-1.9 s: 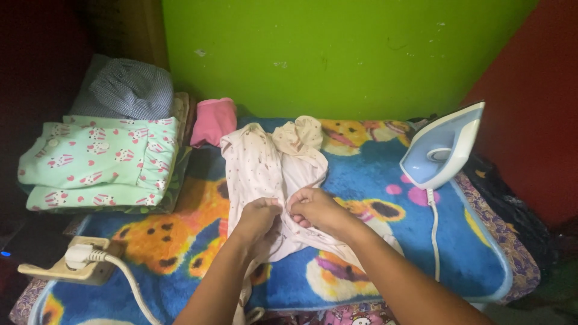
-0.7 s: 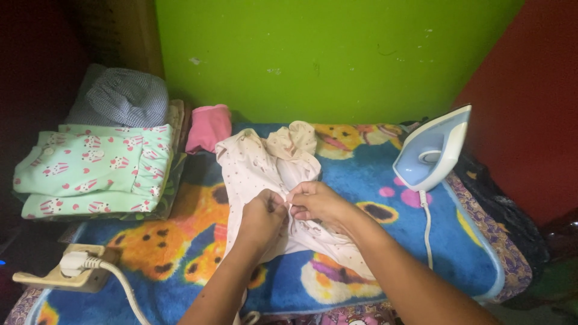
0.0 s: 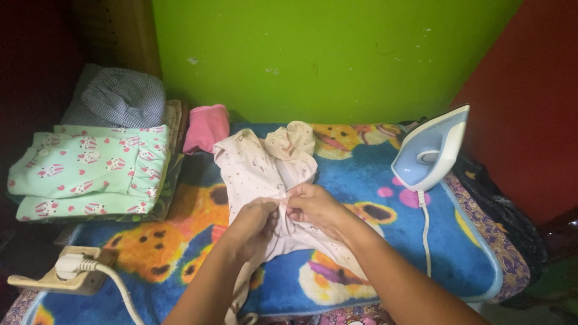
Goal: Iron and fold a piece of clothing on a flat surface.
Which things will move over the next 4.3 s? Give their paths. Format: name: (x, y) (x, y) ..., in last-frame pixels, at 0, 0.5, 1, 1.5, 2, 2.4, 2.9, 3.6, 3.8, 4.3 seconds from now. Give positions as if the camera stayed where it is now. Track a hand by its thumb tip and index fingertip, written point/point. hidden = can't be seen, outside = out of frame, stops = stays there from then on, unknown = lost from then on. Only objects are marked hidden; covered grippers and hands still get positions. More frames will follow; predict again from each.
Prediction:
left hand: (275, 204)/(279, 205) (274, 204)/(266, 197) (266, 207)/(260, 208) (267, 206)/(269, 212) (274, 190)/(277, 192) (276, 187)/(281, 185) (280, 193)/(281, 196) (282, 195)/(286, 195) (283, 193)/(283, 194) (280, 176)/(275, 179)
right hand: (287, 200)/(286, 200) (291, 221)/(283, 217) (291, 199)/(289, 197) (284, 205)/(286, 204) (287, 198)/(284, 192) (287, 191)/(283, 187) (291, 193)/(290, 189) (292, 187)/(289, 184) (290, 188)/(286, 185) (290, 173)/(291, 175)

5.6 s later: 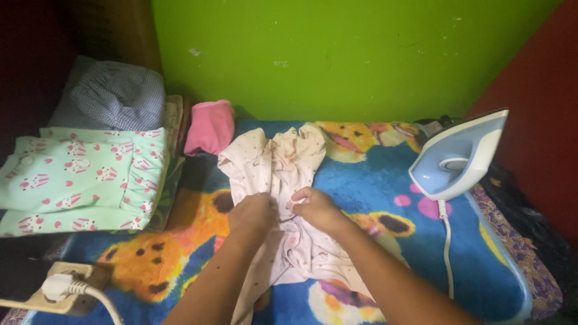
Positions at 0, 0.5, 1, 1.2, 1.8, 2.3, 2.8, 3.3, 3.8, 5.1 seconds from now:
pale pink patterned baby romper: (282, 204) (282, 207) (281, 209) (285, 209) (287, 211) (288, 212) (289, 213) (284, 214) stops
left hand: (273, 210)/(272, 210) (275, 215)/(269, 212) (279, 197)/(280, 200) (279, 194)/(281, 194) (280, 190)/(283, 190) (284, 193)/(287, 191) (284, 196)/(282, 195) (281, 205)/(283, 209) (264, 190)/(264, 182) (271, 198)/(263, 182)
right hand: (290, 207)/(293, 201) (287, 210)/(290, 207) (287, 197)/(284, 196) (294, 187)/(289, 188) (291, 188)/(290, 186) (297, 191)/(293, 191) (293, 187)/(292, 187) (295, 185)/(285, 185) (288, 193)/(279, 183) (284, 195)/(288, 193)

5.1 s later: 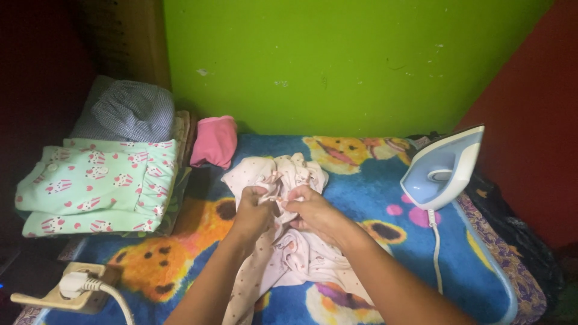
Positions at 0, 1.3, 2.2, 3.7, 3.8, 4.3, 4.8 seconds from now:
left hand: (273, 206)/(265, 191) (272, 191)/(276, 189) (277, 190)/(277, 195) (277, 183)/(277, 185) (275, 180)/(280, 178) (277, 176)/(279, 156) (282, 188)/(275, 181)
right hand: (284, 204)/(289, 202) (284, 189)/(282, 185) (288, 189)/(284, 186) (289, 178)/(291, 174) (287, 177)/(290, 168) (310, 195)/(315, 185) (316, 222)/(323, 215)

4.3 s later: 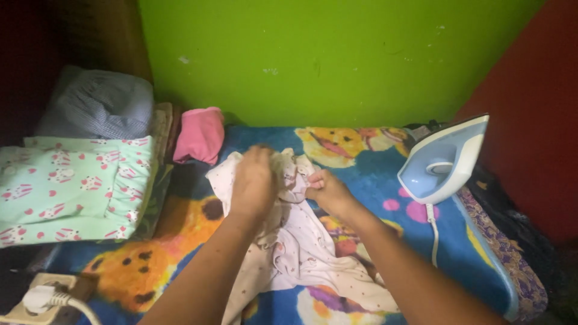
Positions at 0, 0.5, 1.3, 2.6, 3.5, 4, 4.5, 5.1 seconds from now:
pale pink patterned baby romper: (282, 224) (288, 224) (306, 141) (301, 173) (308, 170) (310, 169) (305, 173) (309, 175)
blue and white clothes iron: (443, 162) (443, 162) (443, 162) (443, 162) (443, 162) (443, 162) (443, 162) (453, 167)
left hand: (270, 173)/(271, 151) (276, 185)/(269, 177) (187, 88)/(181, 91) (252, 136)/(216, 112) (244, 184)/(248, 191) (262, 196)/(266, 199) (255, 240)/(254, 245) (272, 191)/(249, 166)
right hand: (305, 191)/(310, 180) (312, 219)/(320, 211) (387, 119)/(392, 111) (350, 150)/(371, 120) (342, 209)/(345, 201) (322, 206)/(318, 204) (351, 200)/(351, 195) (443, 187)/(483, 187)

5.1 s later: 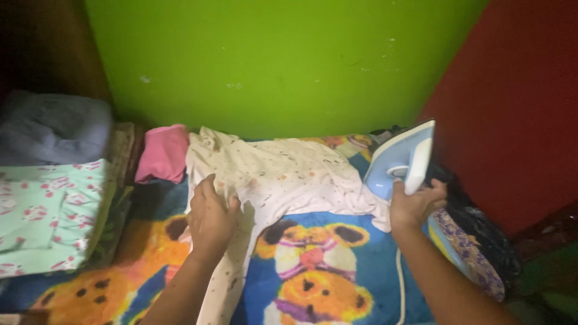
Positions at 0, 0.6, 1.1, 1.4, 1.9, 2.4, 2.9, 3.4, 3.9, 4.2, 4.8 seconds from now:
pale pink patterned baby romper: (271, 181) (268, 180) (266, 176) (257, 175) (257, 174) (253, 176) (259, 177) (256, 178) (265, 182) (266, 185) (261, 188)
blue and white clothes iron: (401, 164) (408, 156) (405, 151) stops
left hand: (235, 199)/(210, 176) (258, 197)/(238, 175) (251, 194)/(232, 173) (235, 196)/(216, 175) (221, 200)/(203, 185) (237, 213)/(213, 196) (231, 210)/(210, 192) (205, 209)/(183, 213) (184, 212)/(172, 218) (191, 212)/(182, 218) (191, 230)/(173, 222)
right hand: (400, 183)/(434, 180) (400, 179)/(410, 179) (337, 200)/(352, 183) (346, 162)/(348, 163) (334, 182)/(336, 170) (342, 159)/(346, 157) (346, 177)/(350, 173) (327, 173)/(330, 179) (369, 176)/(359, 171) (383, 188)/(395, 172) (380, 190)/(388, 179)

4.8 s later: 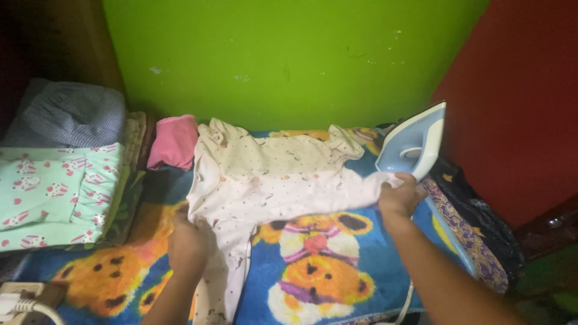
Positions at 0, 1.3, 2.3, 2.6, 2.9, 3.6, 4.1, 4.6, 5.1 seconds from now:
blue and white clothes iron: (412, 147) (412, 147) (400, 145) (384, 145) (324, 198) (323, 197) (265, 201) (286, 198) (280, 203)
left hand: (202, 218)/(184, 210) (238, 227)/(218, 201) (264, 214)/(252, 181) (257, 220)/(244, 194) (238, 225)/(229, 207) (215, 224)/(185, 206) (209, 227)/(197, 226) (211, 236)/(204, 220) (216, 236)/(196, 227)
right hand: (386, 185)/(394, 174) (370, 189)/(378, 180) (404, 155)/(413, 133) (397, 149)/(401, 124) (335, 186)/(323, 170) (325, 187)/(320, 175) (269, 190)/(265, 178) (291, 183)/(283, 171) (273, 195)/(275, 179)

